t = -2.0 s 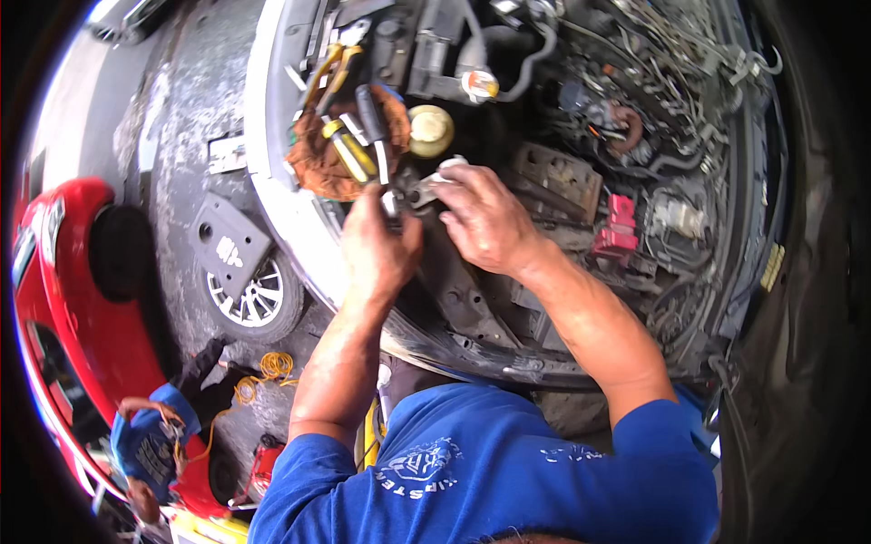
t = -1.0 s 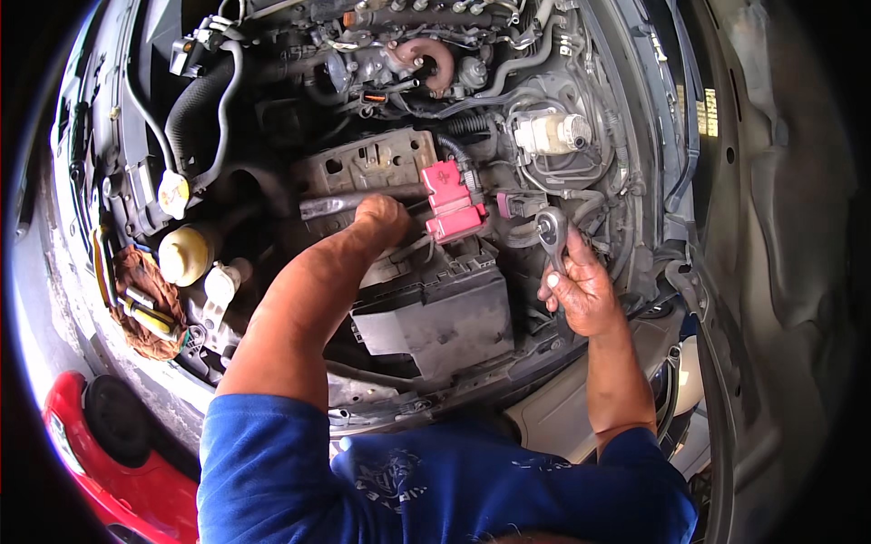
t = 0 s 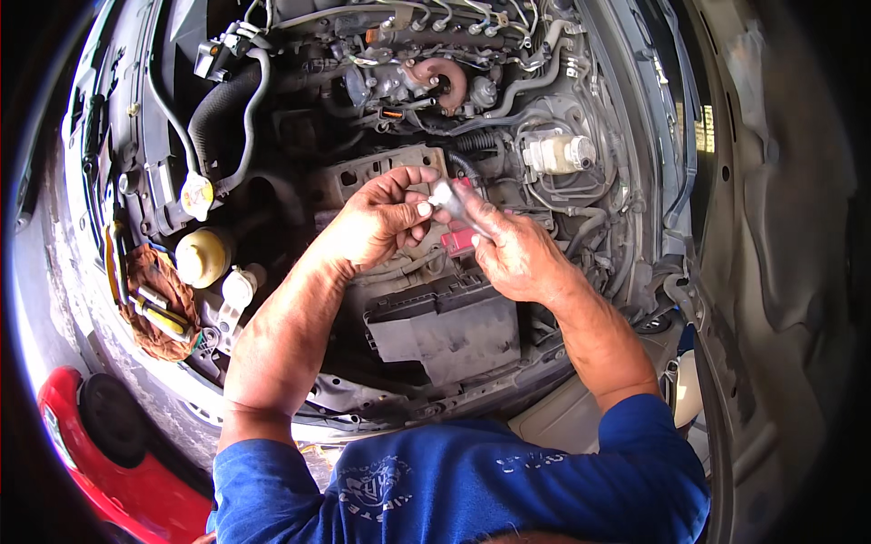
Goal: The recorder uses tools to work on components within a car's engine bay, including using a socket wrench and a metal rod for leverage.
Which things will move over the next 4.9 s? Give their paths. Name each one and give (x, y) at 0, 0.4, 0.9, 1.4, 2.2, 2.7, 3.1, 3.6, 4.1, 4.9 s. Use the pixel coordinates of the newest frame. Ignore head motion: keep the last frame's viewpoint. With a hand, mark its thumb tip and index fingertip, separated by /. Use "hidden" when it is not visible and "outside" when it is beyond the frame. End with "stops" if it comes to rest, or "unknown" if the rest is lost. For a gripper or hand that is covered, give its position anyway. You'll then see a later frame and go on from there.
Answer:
ratchet wrench with dark grip: (476, 227) (463, 199) (462, 121) (469, 118) (468, 108) (469, 93) (463, 93) (472, 82) (471, 80) (441, 111)
short chrome socket: (434, 203) (409, 163) hidden hidden hidden hidden hidden hidden hidden hidden
left hand: (428, 206)/(440, 182) (417, 161)/(425, 146) (462, 148)/(443, 130) (456, 93)/(437, 100) (451, 84)/(444, 88) (445, 76)/(455, 87) (451, 83)/(448, 87) (442, 81)/(456, 89) (446, 83)/(460, 91) (440, 85)/(446, 99)
right hand: (482, 238)/(464, 177) (489, 246)/(461, 187) (484, 130)/(467, 117) (475, 125)/(467, 110) (465, 116)/(475, 94) (473, 90)/(481, 86) (468, 102)/(475, 90) (476, 94)/(480, 80) (472, 84)/(469, 64) (468, 126)/(471, 111)

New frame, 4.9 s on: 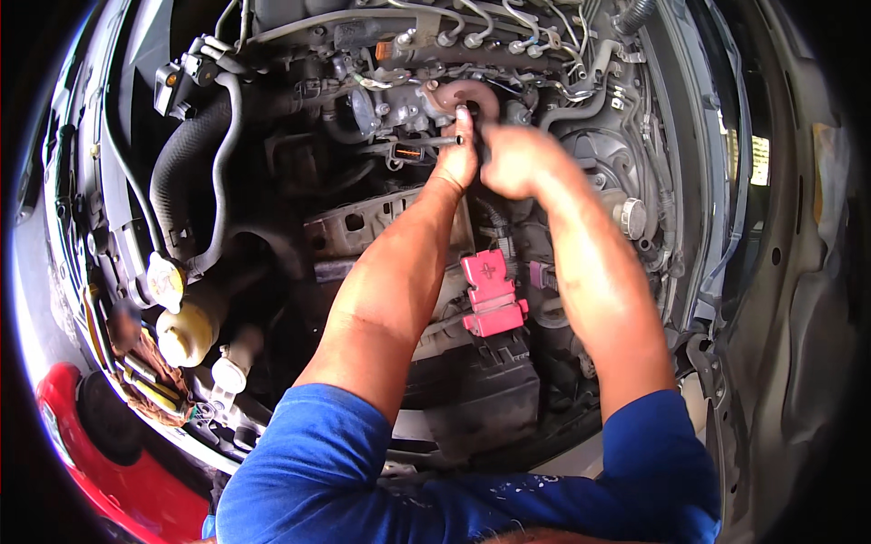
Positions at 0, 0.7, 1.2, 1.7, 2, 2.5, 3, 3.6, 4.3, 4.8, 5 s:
ratchet wrench with dark grip: (482, 144) (459, 136) (497, 163) (494, 159) (487, 140) (514, 123) (501, 108) (498, 143) (504, 151) (494, 132) (487, 149)
left hand: (483, 114)/(487, 126) (473, 117)/(466, 121) (471, 112)/(469, 129) (470, 112)/(478, 124) (476, 111)/(483, 114) (476, 103)/(496, 109) (475, 105)/(496, 113) (465, 108)/(471, 112) (486, 110)/(492, 124) (472, 107)/(488, 120) (462, 107)/(494, 108)
right hand: (513, 170)/(516, 149) (502, 172)/(508, 160) (502, 199)/(501, 192) (491, 204)/(500, 185) (511, 164)/(513, 156) (530, 142)/(518, 115) (529, 130)/(511, 102) (512, 161)/(502, 120) (526, 175)/(518, 146) (515, 146)/(517, 149) (501, 180)/(507, 165)

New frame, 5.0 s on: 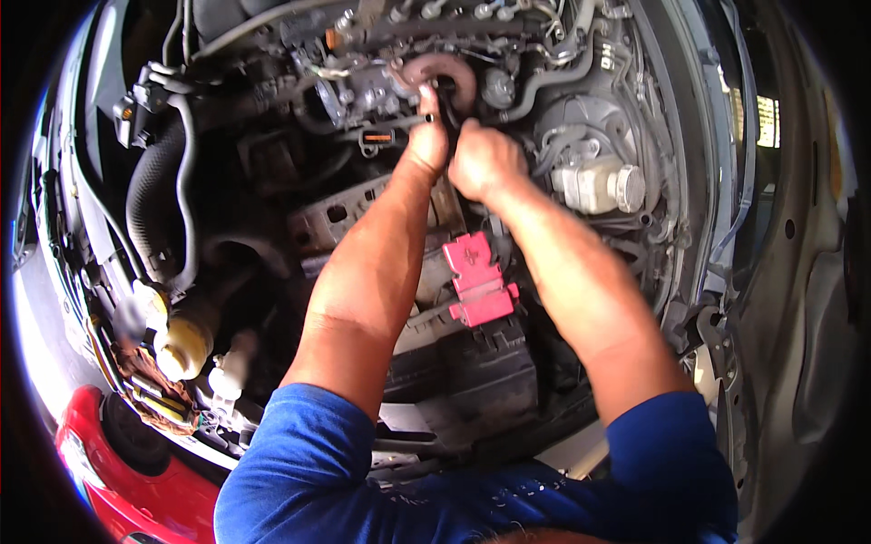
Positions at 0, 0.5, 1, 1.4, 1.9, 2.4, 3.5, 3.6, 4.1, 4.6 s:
ratchet wrench with dark grip: (452, 122) (461, 109) (456, 110) (449, 116) (457, 142) (460, 145) (453, 135) (463, 144) (469, 122) (468, 91)
left hand: (418, 83)/(456, 78) (466, 129)/(446, 120) (493, 180)/(469, 129) (488, 185)/(463, 143) (442, 197)/(455, 153) (459, 164)/(424, 115) (452, 161)/(423, 108) (458, 158)/(433, 104) (468, 169)/(435, 106) (472, 168)/(435, 104)
right hand: (469, 154)/(476, 136) (480, 124)/(480, 116) (462, 108)/(462, 108) (466, 108)/(463, 106) (472, 166)/(474, 145) (467, 160)/(474, 141) (475, 148)/(477, 143) (489, 161)/(490, 155) (498, 127)/(499, 120) (491, 84)/(494, 76)

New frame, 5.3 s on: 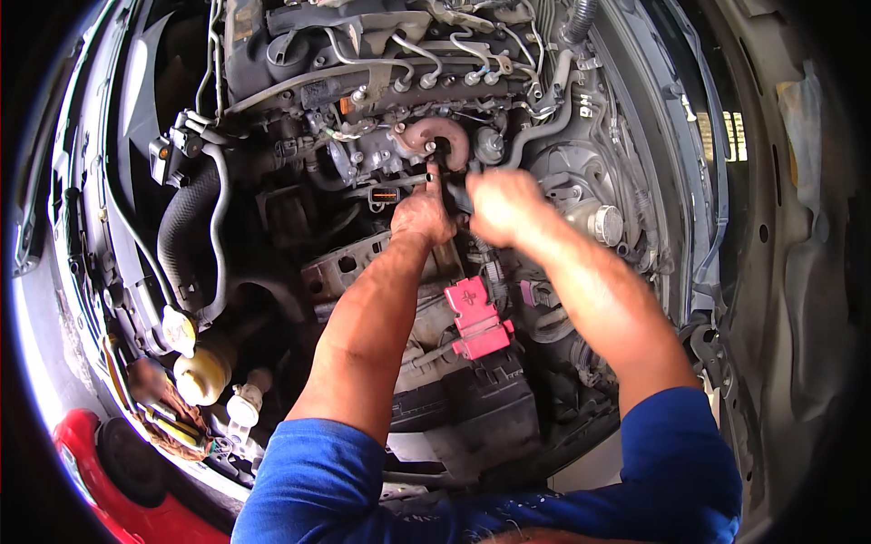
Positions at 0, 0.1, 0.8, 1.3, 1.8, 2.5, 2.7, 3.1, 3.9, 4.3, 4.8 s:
ratchet wrench with dark grip: (461, 196) (468, 144) (459, 205) (452, 157) (452, 173) (462, 148) (448, 202) (450, 207) (453, 215) (455, 210) (449, 179)
right hand: (484, 210)/(483, 194) (488, 137)/(486, 120) (478, 222)/(482, 207) (472, 148)/(467, 138) (470, 170)/(469, 160) (482, 135)/(473, 116) (471, 226)/(465, 212) (473, 232)/(466, 222) (464, 239)/(463, 232) (471, 237)/(468, 229) (459, 199)/(457, 189)

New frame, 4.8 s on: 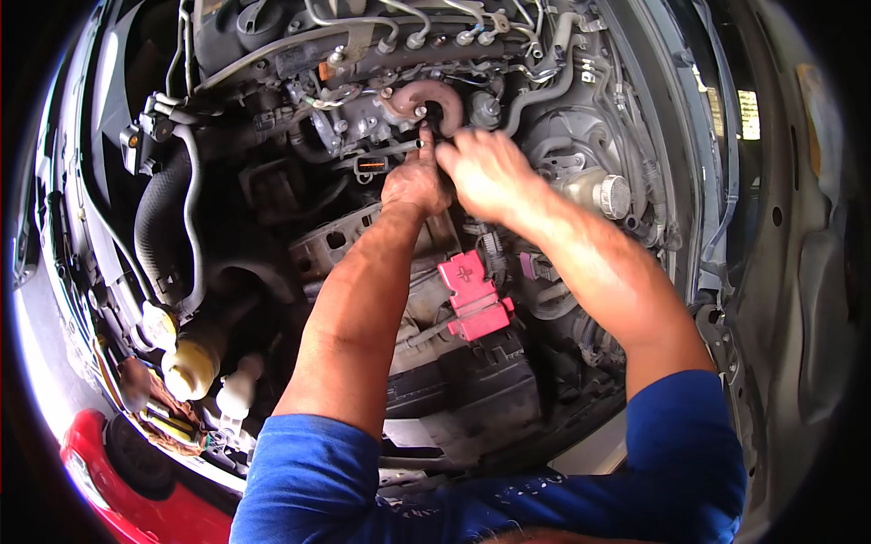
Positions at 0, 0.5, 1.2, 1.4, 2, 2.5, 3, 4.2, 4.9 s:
ratchet wrench with dark grip: (444, 147) (457, 118) (438, 139) (447, 141) (520, 161) (460, 444) (498, 436) (422, 472) (440, 471)
short chrome socket: hidden hidden hidden hidden hidden (374, 401) (438, 401) hidden hidden
yellow-handled pliers: (110, 374) (110, 374) (110, 374) (110, 374) (110, 374) (110, 374) (110, 374) (103, 330) (116, 361)
left hand: (444, 187)/(420, 128) (463, 193)/(427, 126) (457, 203)/(423, 140) (438, 221)/(427, 163) (330, 443)/(263, 402) (176, 404)/(141, 389) (159, 381)/(147, 372) (85, 323)/(90, 327) (150, 396)/(139, 388)
right hand: (454, 167)/(452, 157) (469, 104)/(468, 93) (453, 137)/(448, 130) (469, 144)/(463, 130) (554, 205)/(548, 170) (427, 443)/(406, 380) (477, 427)/(474, 386) (403, 459)/(380, 429) (426, 461)/(404, 430)

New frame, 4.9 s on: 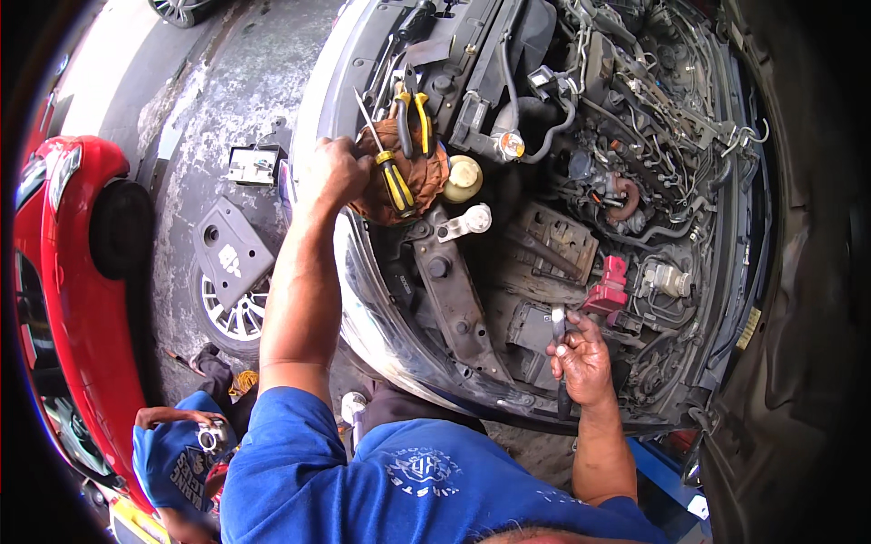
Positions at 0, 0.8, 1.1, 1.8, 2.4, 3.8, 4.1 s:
ratchet wrench with dark grip: (561, 359) (551, 368) (552, 378) (554, 409) (544, 423) (611, 469) (598, 466)
short chrome socket: hidden hidden (533, 337) (537, 370) (520, 389) hidden hidden
long chrome socket extension: hidden hidden hidden hidden (368, 320) (595, 466) (581, 456)
left hand: (366, 158)/(352, 147) (379, 166)/(372, 144) (386, 181)/(370, 169) (366, 180)/(362, 171) (358, 312)/(360, 299) (541, 459)/(592, 414) (533, 419)/(548, 398)
right hand: (557, 346)/(570, 310) (544, 351)/(553, 315) (543, 368)/(553, 330) (548, 397)/(556, 363) (537, 413)/(539, 380) (603, 470)/(616, 452) (586, 458)/(600, 449)

